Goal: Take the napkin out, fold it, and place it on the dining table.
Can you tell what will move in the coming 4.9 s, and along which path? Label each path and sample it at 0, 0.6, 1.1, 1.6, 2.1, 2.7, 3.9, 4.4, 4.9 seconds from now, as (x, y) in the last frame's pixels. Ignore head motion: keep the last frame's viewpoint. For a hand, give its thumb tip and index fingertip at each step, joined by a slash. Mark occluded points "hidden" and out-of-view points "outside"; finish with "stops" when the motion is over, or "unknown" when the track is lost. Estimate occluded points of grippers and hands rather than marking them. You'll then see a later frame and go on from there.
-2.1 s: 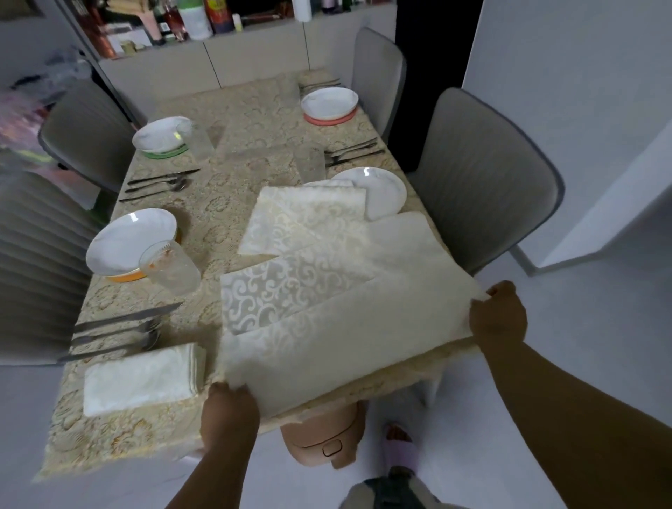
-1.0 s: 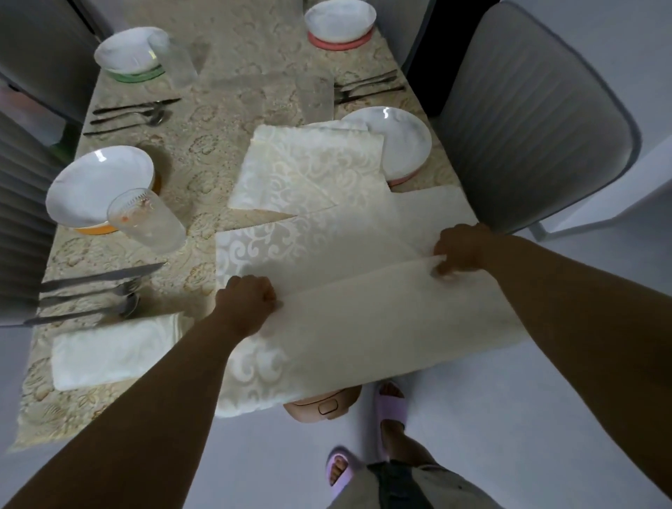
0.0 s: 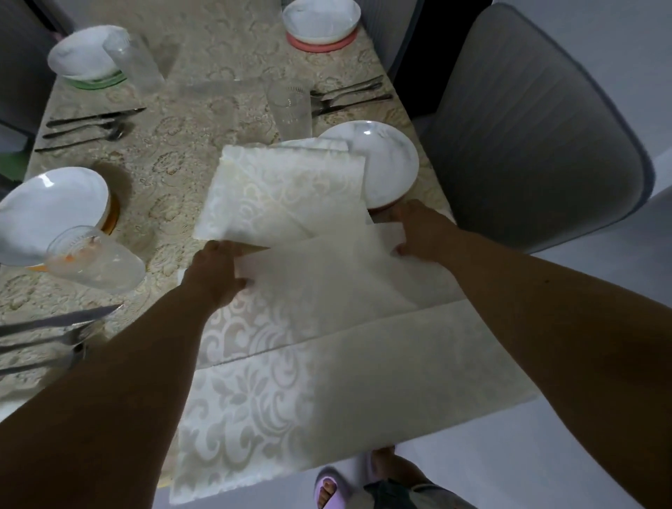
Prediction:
cream patterned napkin: (341, 336) (333, 281) (336, 325) (335, 328) (333, 337) (332, 336) (332, 336) (332, 336) (340, 332)
left hand: (252, 286)/(238, 253) (219, 222)/(204, 222) (224, 345)/(225, 343) (230, 392)/(236, 384) (285, 348)/(275, 317) (312, 334)/(291, 294) (252, 359)/(219, 323) (243, 379)/(204, 356) (220, 386)/(172, 413)
right hand: (389, 253)/(390, 215) (406, 169)/(408, 168) (444, 293)/(440, 287) (454, 348)/(447, 338) (400, 319)/(396, 312) (344, 318)/(347, 278) (385, 297)/(388, 255) (366, 366)/(361, 311) (313, 401)/(316, 350)

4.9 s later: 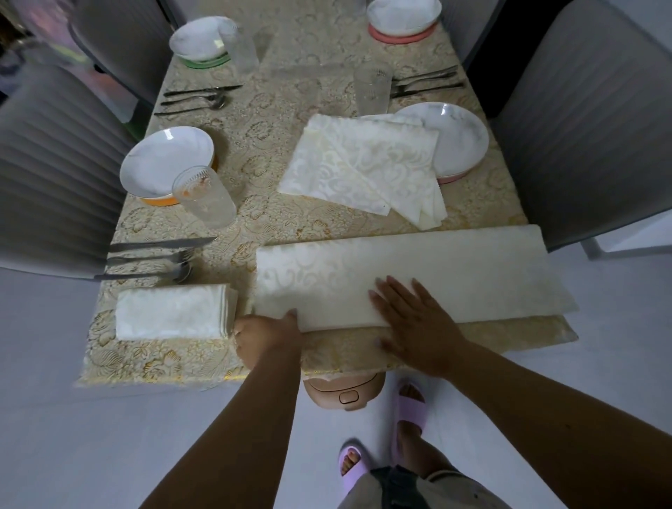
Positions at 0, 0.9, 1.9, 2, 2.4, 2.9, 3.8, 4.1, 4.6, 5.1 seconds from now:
cream patterned napkin: (404, 276) (442, 262) (426, 272) (428, 273) (430, 271) (439, 265) (446, 257) (425, 214) (365, 246) (362, 301)
left hand: (293, 311)/(251, 328) (356, 220)/(360, 214) (367, 304)/(348, 298) (373, 298)/(360, 295) (381, 282)/(367, 288) (385, 261)/(377, 268) (455, 220)/(439, 222) (404, 200)/(392, 201) (331, 281)/(332, 268) (324, 356)/(335, 337)
right hand: (374, 330)/(377, 296) (405, 278)/(413, 267) (423, 300)/(426, 294) (425, 300)/(427, 292) (479, 246)/(480, 256) (499, 246)/(499, 258) (483, 222)/(506, 221) (464, 198)/(460, 184) (403, 256)/(403, 247) (368, 260)/(356, 294)

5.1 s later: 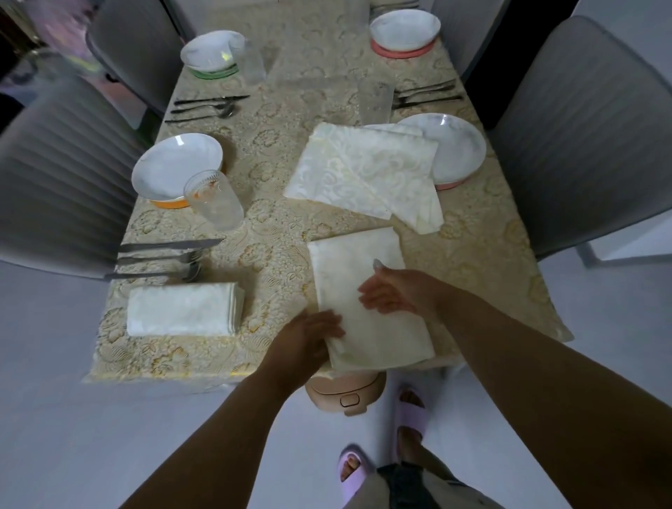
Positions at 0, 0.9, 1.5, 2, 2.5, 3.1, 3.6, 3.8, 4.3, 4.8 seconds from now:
cream patterned napkin: (365, 300) (359, 272) (355, 266) (355, 266) (356, 254) (359, 248) (357, 248) (357, 248) (362, 261) (345, 231)
left hand: (329, 354)/(339, 335) (317, 289)/(310, 301) (367, 318)/(360, 283) (350, 316)/(342, 277) (324, 272)/(322, 270) (334, 249)/(326, 237) (356, 258)/(350, 235) (348, 252)/(341, 230) (357, 249)/(349, 244) (344, 228)/(327, 234)
right hand: (371, 261)/(359, 294) (401, 267)/(410, 282) (388, 268)/(394, 251) (370, 285)/(379, 241) (390, 251)/(397, 258) (384, 229)/(394, 242) (356, 245)/(360, 233) (367, 245)/(369, 222) (376, 229)/(380, 225) (388, 151)/(425, 128)

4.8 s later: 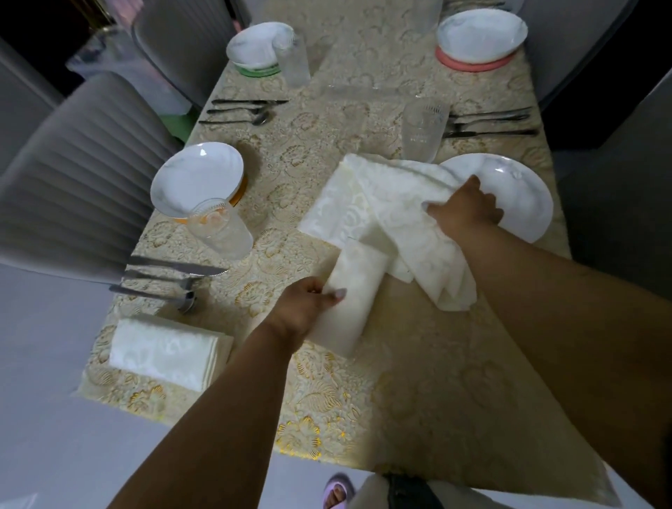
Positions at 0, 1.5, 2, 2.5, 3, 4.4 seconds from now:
cream patterned napkin: (351, 296) (173, 450) (131, 406) (174, 351) (177, 366) outside
stack of folded cream napkins: (169, 353) (169, 353) (169, 353) (169, 353) (175, 370) outside
pile of loose cream napkins: (391, 218) (360, 316) stops
left hand: (350, 293)/(329, 295) (168, 440)/(147, 443) (92, 379)/(86, 373) (137, 320)/(130, 312) (143, 327)/(133, 326) outside
right hand: (423, 200)/(476, 176) (172, 403)/(196, 315) (141, 383)/(148, 382) (176, 342)/(202, 311) (157, 363)/(187, 329) outside

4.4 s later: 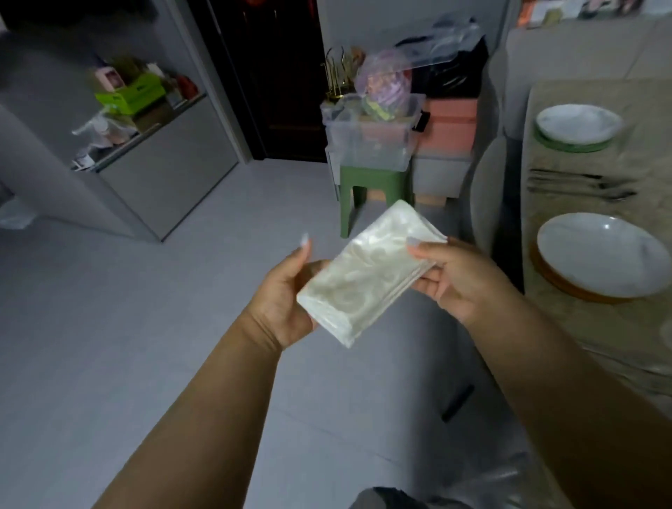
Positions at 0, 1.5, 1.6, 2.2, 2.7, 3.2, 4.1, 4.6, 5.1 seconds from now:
cream patterned napkin: (370, 271) (447, 90) (461, 88) (630, 90) outside outside outside outside outside
stack of folded cream napkins: (378, 287) (418, 69) (432, 72) (567, 91) (627, 113) (634, 118) (623, 126) (614, 120) (579, 65)
folded cream napkin: hidden hidden hidden hidden (604, 212) (591, 218) (593, 222) (610, 213) (607, 148)
left hand: (323, 237)/(363, 262) (444, 87)/(459, 87) (459, 85)/(476, 88) (589, 108)/(598, 111) (626, 146)/(633, 153) (623, 157)/(631, 163) (621, 160)/(626, 170) (623, 147)/(631, 154) (602, 77)/(607, 82)
right hand: (404, 245)/(401, 237) (446, 78)/(460, 82) (463, 77)/(474, 79) (644, 85)/(648, 95) outside outside outside outside (606, 72)/(618, 86)

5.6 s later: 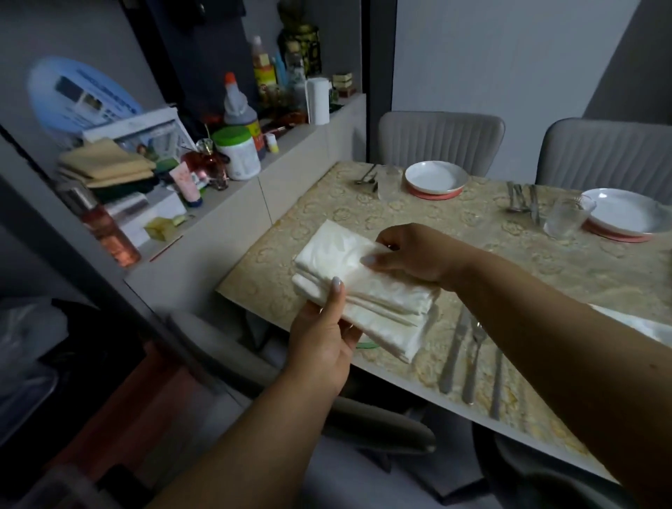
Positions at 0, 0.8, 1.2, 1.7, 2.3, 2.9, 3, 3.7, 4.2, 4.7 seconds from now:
stack of folded cream napkins: (363, 320) (319, 264) (323, 272) (322, 274) (339, 269) (580, 378) outside hidden hidden outside
folded cream napkin: (365, 273) (391, 252) (389, 273) (387, 273) (367, 254) (367, 254) (367, 254) hidden hidden hidden
left hand: (340, 277)/(346, 273) (308, 250)/(309, 252) (312, 260)/(313, 261) (311, 261)/(313, 261) (328, 241)/(330, 244) (567, 336)/(598, 341) outside unknown
right hand: (360, 260)/(380, 267) (381, 229)/(388, 231) (382, 254)/(393, 251) (372, 251)/(386, 242) (329, 240)/(343, 262) (593, 324)/(588, 353) outside unknown

